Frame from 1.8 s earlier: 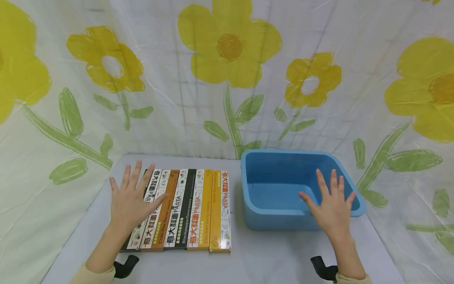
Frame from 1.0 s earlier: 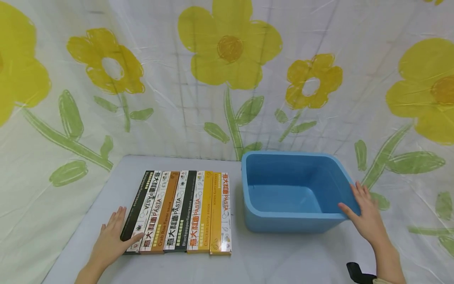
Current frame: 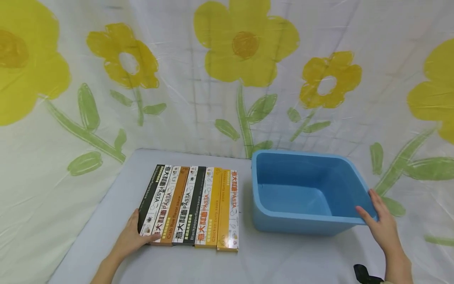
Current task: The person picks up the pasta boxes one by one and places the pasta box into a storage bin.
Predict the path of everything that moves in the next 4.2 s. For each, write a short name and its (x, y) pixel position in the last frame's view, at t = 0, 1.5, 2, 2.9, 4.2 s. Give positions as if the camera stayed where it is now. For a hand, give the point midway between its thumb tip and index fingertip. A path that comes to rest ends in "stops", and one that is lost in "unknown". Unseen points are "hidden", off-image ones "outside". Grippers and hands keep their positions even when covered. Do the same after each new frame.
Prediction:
black and white pasta box: (155, 202) (148, 204) (149, 203) (159, 188) (211, 171)
left hand: (144, 223) (133, 227) (134, 226) (142, 212) (187, 193)

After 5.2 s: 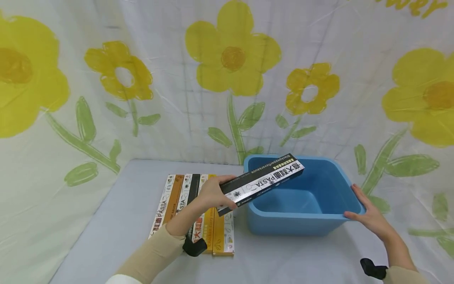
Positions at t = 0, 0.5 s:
black and white pasta box: (261, 181) (276, 181)
left hand: (234, 192) (251, 185)

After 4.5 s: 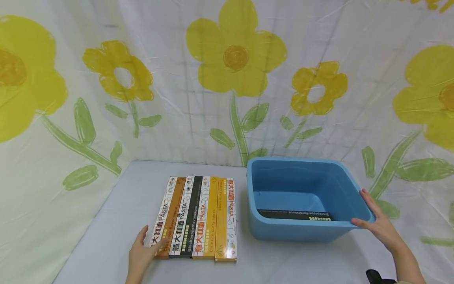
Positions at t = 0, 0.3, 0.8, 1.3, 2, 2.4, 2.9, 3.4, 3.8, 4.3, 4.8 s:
brown and white pasta box: (169, 215) (169, 214) (165, 222) (163, 222) (161, 218) (169, 202) (189, 189) (206, 183) (216, 177) (237, 176) (258, 174)
left hand: (154, 233) (160, 238) (156, 253) (151, 253) (151, 247) (154, 232) (171, 219) (185, 209) (193, 200) (212, 194) (230, 187)

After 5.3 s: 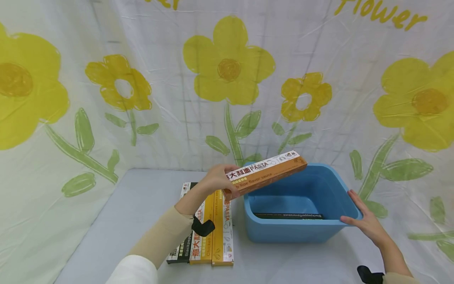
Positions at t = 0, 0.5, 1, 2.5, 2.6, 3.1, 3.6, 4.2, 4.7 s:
brown and white pasta box: (265, 174) (277, 178) (286, 186) (295, 197) (295, 197) (294, 198) (294, 198) (283, 203) (283, 203)
left hand: (238, 182) (252, 179) (266, 186) (279, 192) (279, 193) (279, 193) (277, 195) (281, 176) (257, 184)

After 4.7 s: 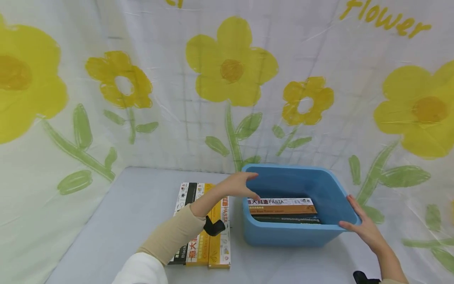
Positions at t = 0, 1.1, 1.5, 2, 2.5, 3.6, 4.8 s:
black and white pasta box: (187, 197) (187, 197) (187, 197) (181, 220) (182, 218) (174, 220) (175, 220)
left hand: (257, 186) (183, 248) (165, 251) (176, 249) (175, 251) (158, 250) (158, 251)

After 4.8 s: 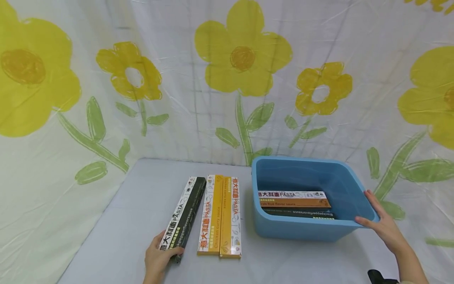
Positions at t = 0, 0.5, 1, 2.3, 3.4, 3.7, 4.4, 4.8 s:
black and white pasta box: (184, 215) (185, 204) (194, 195) (245, 195) (289, 196) (293, 195) (300, 194) (303, 196)
left hand: (170, 241) (170, 233) (177, 225) (214, 219) (253, 210) (258, 204) (270, 193) (277, 193)

